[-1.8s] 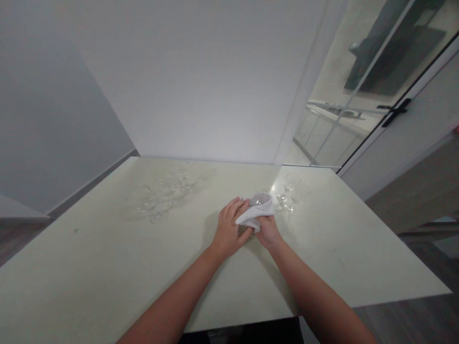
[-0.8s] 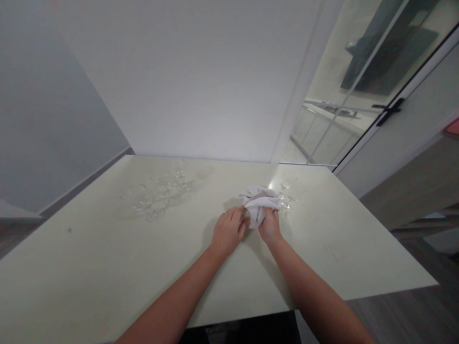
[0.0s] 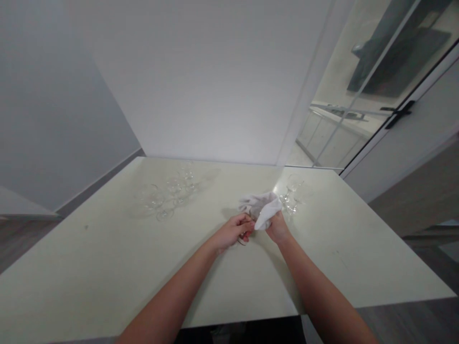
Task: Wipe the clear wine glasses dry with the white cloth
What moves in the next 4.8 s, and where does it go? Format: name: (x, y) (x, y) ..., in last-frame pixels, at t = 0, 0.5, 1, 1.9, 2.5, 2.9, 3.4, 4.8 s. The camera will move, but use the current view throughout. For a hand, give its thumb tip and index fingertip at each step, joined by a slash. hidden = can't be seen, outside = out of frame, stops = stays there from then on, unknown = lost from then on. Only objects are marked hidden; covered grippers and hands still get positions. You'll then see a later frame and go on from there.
left hand: (256, 224)/(253, 228) (256, 223)/(254, 223) (257, 223)/(253, 220) (256, 223)/(254, 220) (253, 220)/(251, 216) (255, 223)/(253, 222) (256, 219)/(255, 224) (243, 222)/(243, 211)
right hand: (262, 212)/(264, 207) (262, 208)/(264, 204) (262, 207)/(264, 202) (261, 208)/(263, 204) (260, 206)/(259, 202) (261, 209)/(262, 204) (265, 207)/(254, 205) (258, 217)/(257, 210)

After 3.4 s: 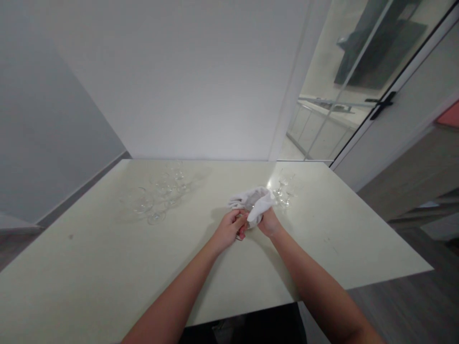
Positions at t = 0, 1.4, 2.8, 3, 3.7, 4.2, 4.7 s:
left hand: (249, 215)/(249, 220) (237, 219)/(237, 209) (237, 221)/(239, 211) (237, 220)/(238, 211) (239, 218)/(238, 209) stops
right hand: (258, 202)/(247, 202) (251, 213)/(250, 206) stops

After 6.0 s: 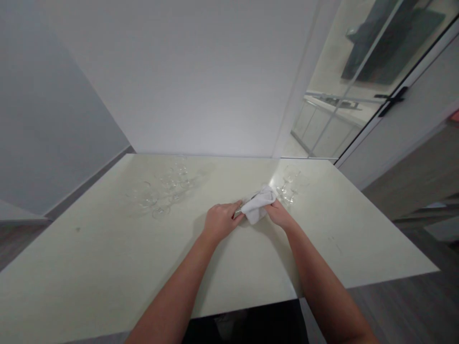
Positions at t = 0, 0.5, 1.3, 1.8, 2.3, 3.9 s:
white cloth: (257, 205) (258, 210) (246, 211) (242, 232) (242, 230) (237, 221)
clear wine glass: (245, 207) (245, 209) (244, 203) (237, 210) (235, 207) (303, 202)
left hand: (242, 214)/(241, 203) (245, 216)/(245, 208) (249, 209)/(252, 203) (246, 206)/(238, 192) (240, 203)/(233, 188) (311, 215)/(298, 194)
right hand: (258, 203)/(253, 200) (258, 212)/(253, 207) (246, 209)/(242, 204) (237, 221)/(230, 221) (241, 218)/(236, 218) (235, 215)/(234, 217)

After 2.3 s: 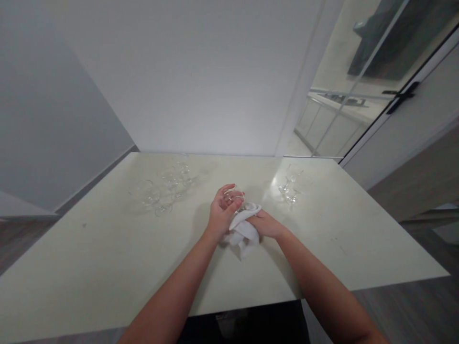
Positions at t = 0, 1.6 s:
white cloth: (243, 229) (238, 220)
clear wine glass: (236, 205) (305, 201)
left hand: (241, 202)/(234, 187) (314, 215)/(301, 193)

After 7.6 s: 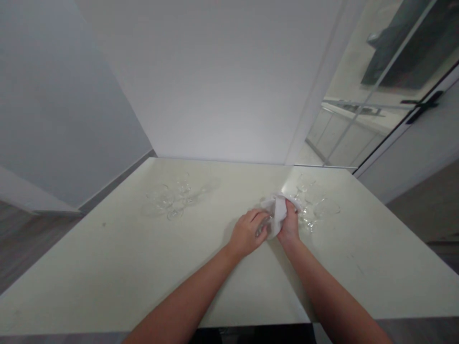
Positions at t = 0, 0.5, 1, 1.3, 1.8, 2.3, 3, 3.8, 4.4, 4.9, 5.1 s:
white cloth: (276, 213) (275, 211) (270, 210) (270, 209) (269, 212) (267, 212) (264, 214) (259, 222) (260, 220) (265, 217) (264, 217)
clear wine glass: (266, 221) (267, 221) (261, 219) (262, 222) (261, 222) (260, 219) (252, 213) (257, 212) stops
left hand: (265, 228)/(270, 218) (269, 224)/(268, 226) (268, 225)/(266, 224) (268, 222)/(265, 229) (264, 218)/(264, 229) (264, 221)/(265, 224) (254, 219)/(247, 215) (254, 224)/(245, 217) stops
right hand: (285, 201)/(282, 200) (279, 206)/(273, 206) (271, 206)/(274, 203) (272, 206)/(274, 202) (266, 216)/(269, 210) (264, 212)/(266, 207) (260, 214)/(261, 210) (256, 223)/(255, 220) (258, 220)/(254, 214) (263, 218)/(261, 209) (261, 220)/(259, 210)

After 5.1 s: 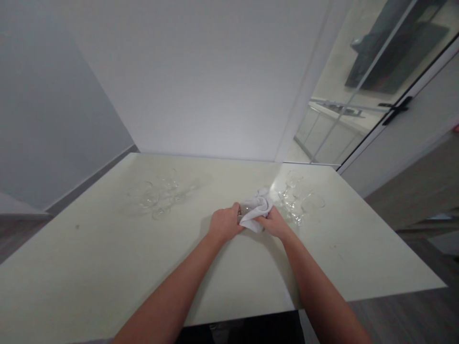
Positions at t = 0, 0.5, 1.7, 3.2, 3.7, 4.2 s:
white cloth: (255, 213) (254, 216) (258, 207) (242, 241) (242, 239) (250, 217)
left hand: (247, 219)/(238, 213) (248, 221)/(237, 214) (252, 211)/(254, 207) (240, 210)/(246, 199) (245, 210)/(246, 199) (249, 208)/(240, 197)
right hand: (252, 216)/(249, 207) (252, 219)/(248, 210) (250, 214)/(244, 209) (239, 225)/(236, 221) (239, 223)/(236, 219) (245, 219)/(237, 215)

